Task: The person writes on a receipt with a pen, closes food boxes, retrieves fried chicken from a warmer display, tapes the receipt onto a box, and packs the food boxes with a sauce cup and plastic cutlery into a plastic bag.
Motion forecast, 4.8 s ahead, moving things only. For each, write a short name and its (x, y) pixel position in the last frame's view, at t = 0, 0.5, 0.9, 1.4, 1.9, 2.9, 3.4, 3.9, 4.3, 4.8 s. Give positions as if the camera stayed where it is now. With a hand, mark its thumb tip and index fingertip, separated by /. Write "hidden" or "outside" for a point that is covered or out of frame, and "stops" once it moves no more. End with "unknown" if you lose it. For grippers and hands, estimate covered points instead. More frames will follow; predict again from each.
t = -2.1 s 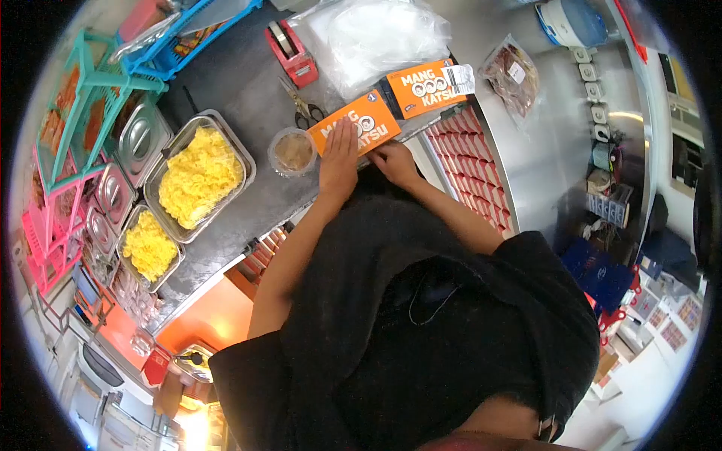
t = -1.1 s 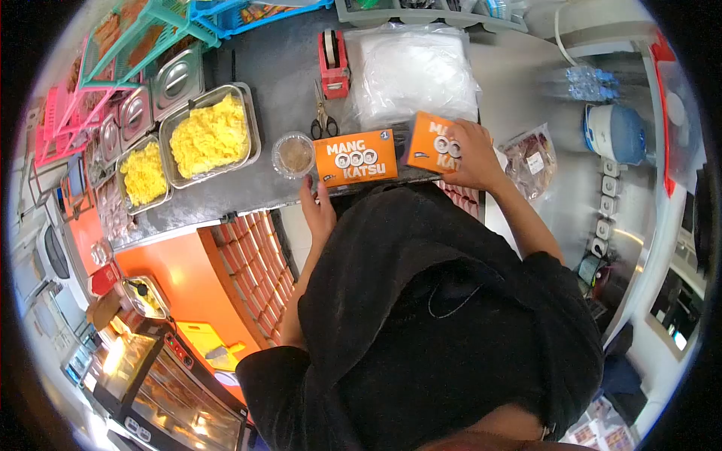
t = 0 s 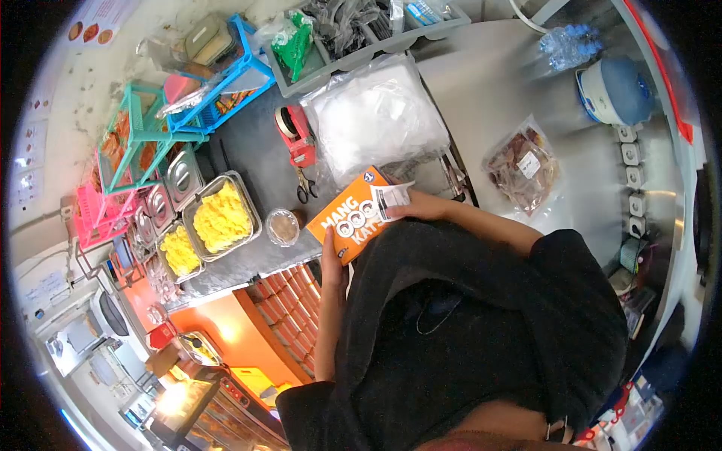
orange food box with taped receipt: (354, 214) (374, 117) (378, 121) (378, 121) (376, 139) (382, 136) (382, 136) (382, 136) (382, 136) (371, 159)
orange food box: (385, 178) hidden hidden hidden hidden hidden hidden hidden (376, 176) (356, 200)
clear plastic carrier bag: (376, 122) (376, 122) (376, 122) (373, 163) (360, 179) (381, 129) (391, 123) (386, 139) (368, 154) (363, 182)
left hand: (326, 225)/(339, 217) (342, 116)/(341, 114) (328, 124)/(340, 122) (341, 149)/(335, 155) (331, 152)/(330, 158) (360, 138)/(350, 140) (362, 138)/(352, 137) (336, 148)/(330, 140) (314, 162)/(320, 160) (296, 165)/(302, 168)
right hand: (384, 205)/(380, 191) (403, 124)/(397, 117) (411, 133)/(406, 124) (412, 129)/(411, 122) (410, 135)/(409, 128) (428, 135)/(431, 124) (450, 98)/(441, 100) (440, 133)/(458, 135) (431, 134)/(424, 151) (425, 221)/(415, 226)

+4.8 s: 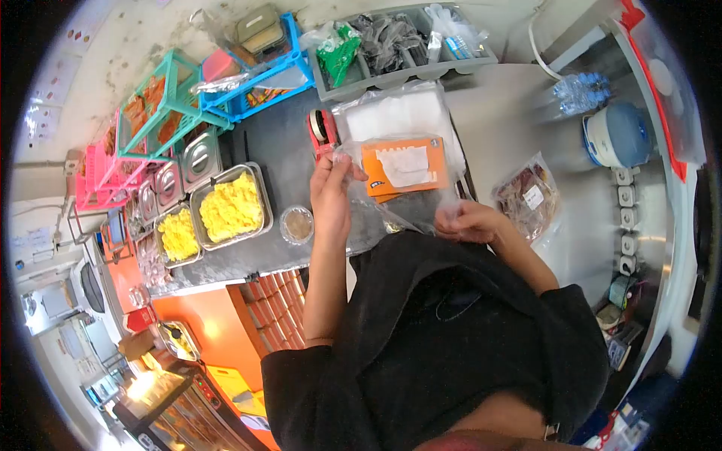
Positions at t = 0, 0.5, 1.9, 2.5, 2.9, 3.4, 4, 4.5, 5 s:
orange food box with taped receipt: (404, 167) (401, 178) (445, 238) (413, 198) stops
clear plastic carrier bag: (400, 183) (392, 181) (458, 249) (415, 197) (415, 199) (417, 194) (414, 190) (413, 194) (405, 195)
left hand: (343, 155)/(348, 159) (412, 214)/(406, 196) (383, 178)/(433, 187) (359, 180)/(363, 171) (381, 171)/(384, 171) (384, 169)/(380, 169) (385, 169)/(381, 161) (384, 174)/(379, 164) (382, 169)/(376, 158)
right hand: (451, 224)/(440, 230) (390, 175)/(376, 203) (582, 387)/(528, 413) (410, 192)/(389, 221) (483, 102)/(475, 114) (454, 25)/(456, 20) (453, 26)/(459, 20) (453, 33)/(456, 31) (460, 20)/(465, 24)

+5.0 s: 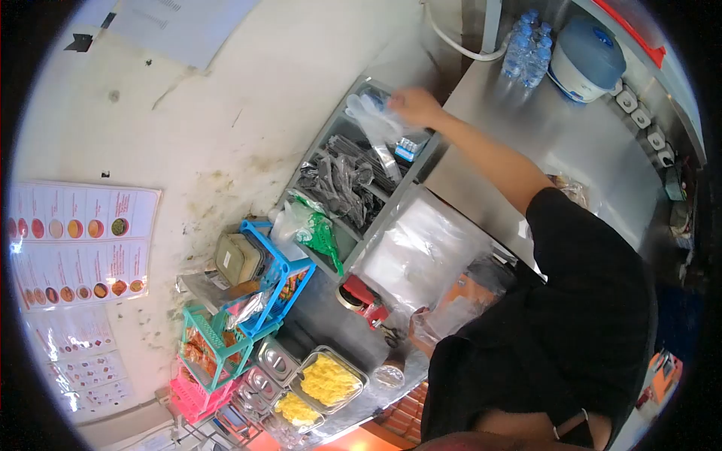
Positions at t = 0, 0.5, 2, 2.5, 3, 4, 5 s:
pack of small plastic bags: (397, 122) (394, 122) (364, 342) (381, 392) (382, 409) (392, 380) (402, 361)
left hand: (425, 315)/(415, 308) (421, 316)/(410, 310) (327, 342)/(337, 289) (330, 391)/(350, 342) (335, 413)/(351, 358) (340, 378)/(357, 338) (350, 360)/(373, 315)
right hand: (383, 112)/(390, 105) (383, 110)/(384, 102) (387, 352)/(347, 338) (438, 376)/(416, 382) (441, 399)/(424, 405) (432, 365)/(434, 363) (423, 331)/(413, 333)

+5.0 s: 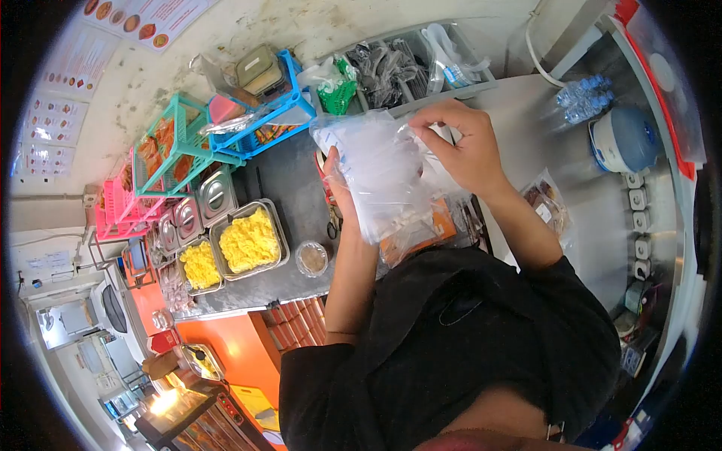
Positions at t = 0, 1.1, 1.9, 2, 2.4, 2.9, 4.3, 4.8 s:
pack of small plastic bags: (376, 171) (379, 133) (453, 50) stops
small clear plastic bag: (406, 138) (524, 127) (553, 197) (549, 198) (539, 188) (441, 240) (303, 222) (285, 236)
left hand: (324, 151)/(372, 127) (345, 108)/(383, 91) (459, 38)/(436, 33) (458, 35)/(438, 24) (473, 129)/(473, 109) (392, 270)/(402, 218) (283, 246)/(289, 241) (271, 252)/(278, 257)
right hand: (423, 130)/(416, 124) (585, 138)/(594, 127) (583, 213)/(587, 210) (582, 213)/(586, 210) (561, 193)/(561, 190) (487, 216)/(500, 199) (332, 189)/(346, 214) (311, 203)/(325, 192)

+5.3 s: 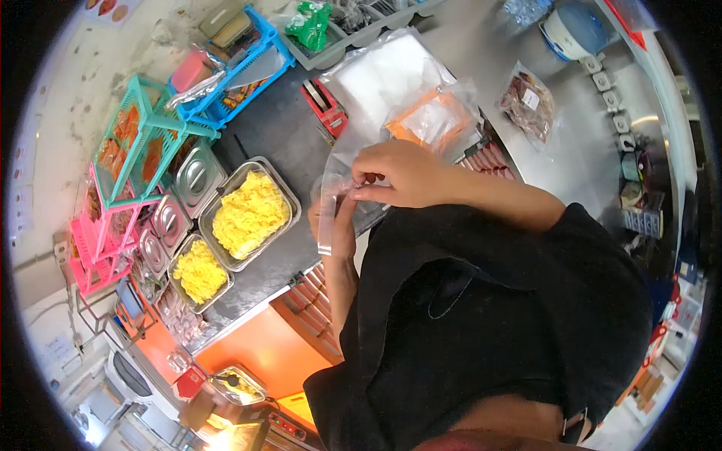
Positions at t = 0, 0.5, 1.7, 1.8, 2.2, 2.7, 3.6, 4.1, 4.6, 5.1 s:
small clear plastic bag: (342, 180) (366, 200) (487, 186) (480, 199) (477, 276) (488, 326) (492, 314) (478, 340) (485, 328) (494, 335)
left hand: (349, 186)/(353, 187) (373, 191)/(373, 196) (503, 201)/(503, 208) (507, 218)/(507, 225) (485, 310)/(484, 319) (485, 336)/(487, 341) (490, 323)/(490, 326) (473, 347)/(476, 343) (481, 345)/(482, 337) (490, 332)/(493, 336)
right hand: (360, 198)/(369, 184) (385, 202)/(387, 189) (489, 184)/(487, 178) (477, 181)/(481, 176) (485, 261)/(487, 255) (484, 316)/(495, 308) (485, 310)/(494, 303) (488, 332)/(487, 328) (482, 320)/(485, 314) (486, 341)/(491, 335)

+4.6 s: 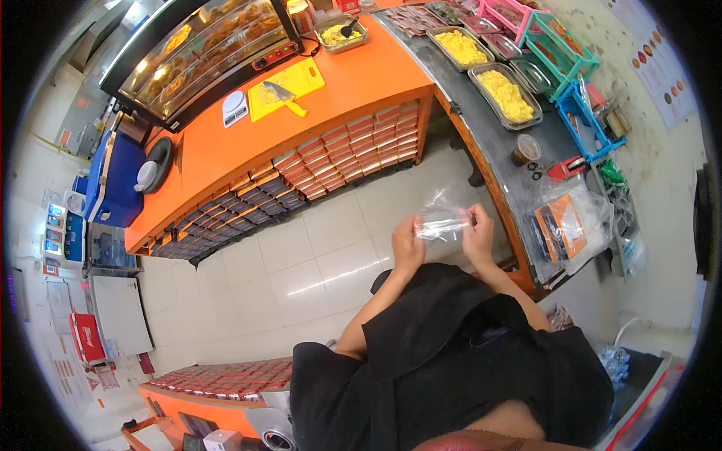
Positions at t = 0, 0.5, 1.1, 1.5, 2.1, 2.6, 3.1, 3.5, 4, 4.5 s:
small clear plastic bag: (442, 222) (447, 222) (464, 229) (470, 204) (545, 163) (516, 150) (515, 141) (488, 167) (502, 85) (521, 63)
lidded sauce cup: (526, 149) (526, 149) (526, 149) (526, 149) (526, 149) (526, 149) (529, 147) (526, 150) (536, 138) (548, 125)
left hand: (419, 216)/(417, 225) (441, 224)/(432, 228) (456, 238)/(450, 233) (463, 194)/(456, 200) (529, 159)/(526, 142) (499, 139)/(499, 133) (506, 120)/(507, 121) (489, 166)/(481, 169) (501, 91)/(503, 91) (518, 69)/(521, 66)
right hand: (462, 214)/(465, 219) (459, 202)/(469, 207) (477, 219)/(480, 221) (522, 212)/(533, 209) (550, 187)/(564, 169) (535, 175)/(533, 169) (531, 144)/(548, 129) (523, 147)/(539, 132) (528, 133)/(546, 122) (522, 87)/(523, 87)

